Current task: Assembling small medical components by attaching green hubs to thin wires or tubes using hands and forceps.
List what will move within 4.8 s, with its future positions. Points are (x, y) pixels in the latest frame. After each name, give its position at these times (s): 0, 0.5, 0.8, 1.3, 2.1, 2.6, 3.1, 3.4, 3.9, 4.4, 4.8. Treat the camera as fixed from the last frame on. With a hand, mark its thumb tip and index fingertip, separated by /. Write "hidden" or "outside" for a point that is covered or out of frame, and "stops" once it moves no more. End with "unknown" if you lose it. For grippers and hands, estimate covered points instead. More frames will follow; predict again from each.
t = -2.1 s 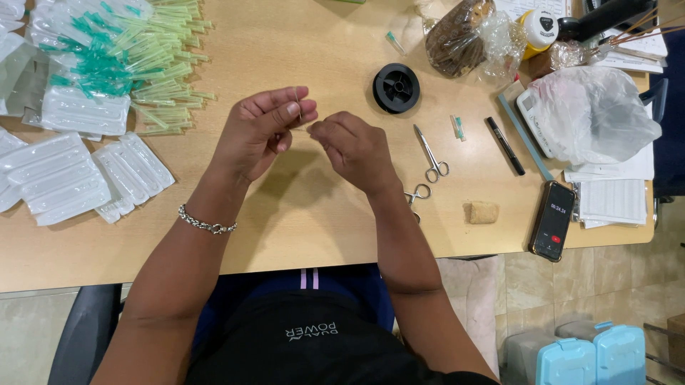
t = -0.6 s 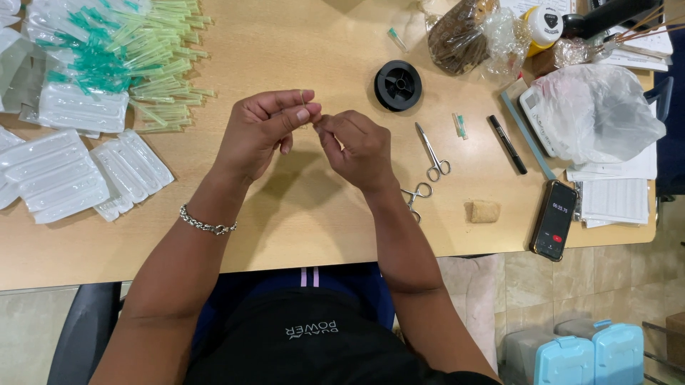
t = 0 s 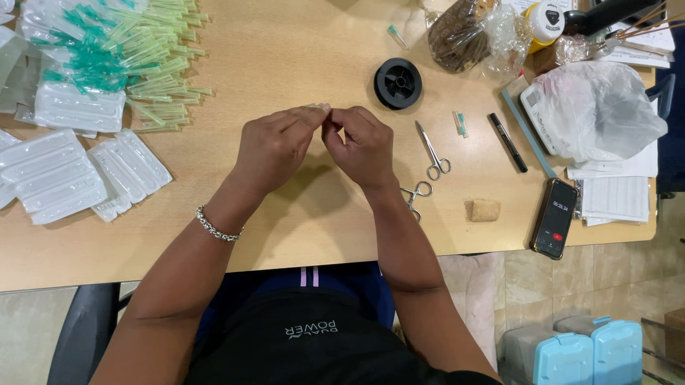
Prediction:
thin pale wire strand: (320, 114) (325, 113) (333, 117) (324, 129) (321, 143) (323, 122) (324, 122) (320, 126) (320, 124) (317, 121) (319, 137)
left hand: (315, 116)/(326, 114) (316, 120)/(316, 125) (322, 131)/(329, 125) (324, 147)/(327, 138) (323, 153)/(320, 123) (322, 131)/(320, 119) (313, 127)/(316, 127) (316, 132)/(317, 131) (314, 127)/(314, 130) (315, 125)/(313, 125) (316, 125)/(314, 123)
right hand: (332, 119)/(326, 123) (331, 116)/(329, 118) (352, 108)/(347, 105) (325, 143)/(324, 105) (318, 146)/(319, 140) (329, 120)/(328, 119) (304, 152)/(328, 101) (311, 143)/(308, 105) (312, 139)/(312, 115) (306, 151)/(311, 106) (311, 144)/(310, 109)

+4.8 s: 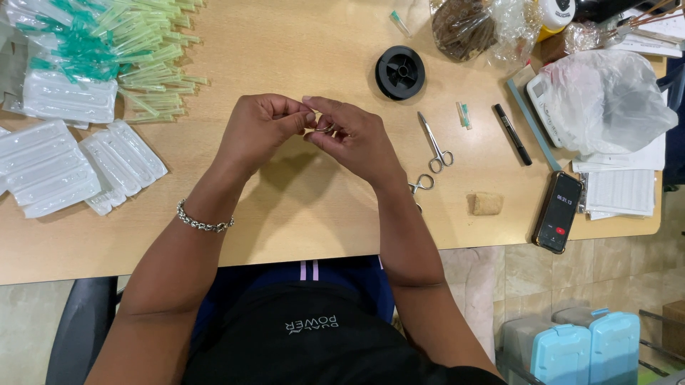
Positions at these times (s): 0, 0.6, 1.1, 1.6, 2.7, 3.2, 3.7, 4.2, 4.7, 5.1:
thin pale wire strand: (318, 128) (311, 122) (313, 119) (316, 114) (321, 107) (319, 109) (314, 112) (319, 111) (317, 111) (316, 125)
left hand: (314, 115)/(313, 113) (310, 117)/(311, 117) (313, 121)/(312, 122) (312, 117)/(309, 122) (304, 110)/(315, 113) (308, 113)/(319, 114) (307, 113)/(313, 111) (307, 113)/(319, 112) (308, 115)/(316, 114) (312, 125)/(312, 131)
right hand: (310, 136)/(308, 99) (310, 127)/(309, 107) (315, 118)/(310, 111) (321, 111)/(317, 115) (331, 105)/(329, 110) (329, 107)/(326, 110) (323, 109)/(319, 111) (313, 127)/(323, 88) (325, 114)/(329, 95) (310, 141)/(315, 101)

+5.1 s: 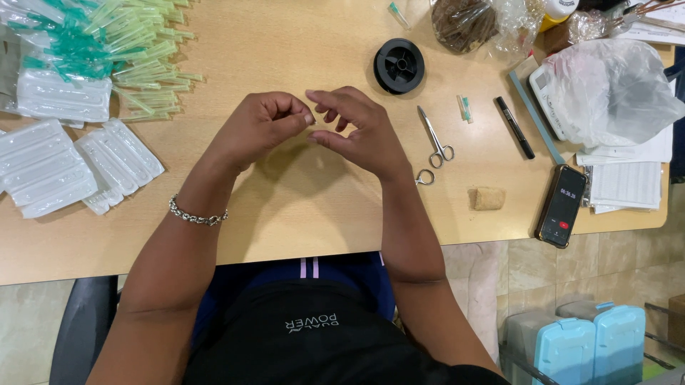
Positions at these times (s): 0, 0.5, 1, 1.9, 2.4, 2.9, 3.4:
thin pale wire strand: (312, 121) (314, 121) (314, 123) (315, 117) (308, 119) (313, 114) (309, 107)
left hand: (308, 121)/(308, 126) (310, 126)/(309, 130) (310, 128)/(310, 130) (309, 124)/(309, 127) (309, 124)/(309, 127) (307, 115)/(321, 109) (305, 113)/(312, 94)
right hand: (307, 137)/(310, 96) (314, 128)/(312, 112) (314, 129)/(313, 107) (312, 118)/(312, 111) (307, 121)/(309, 114) (313, 114)/(315, 109) (309, 110)/(313, 105)

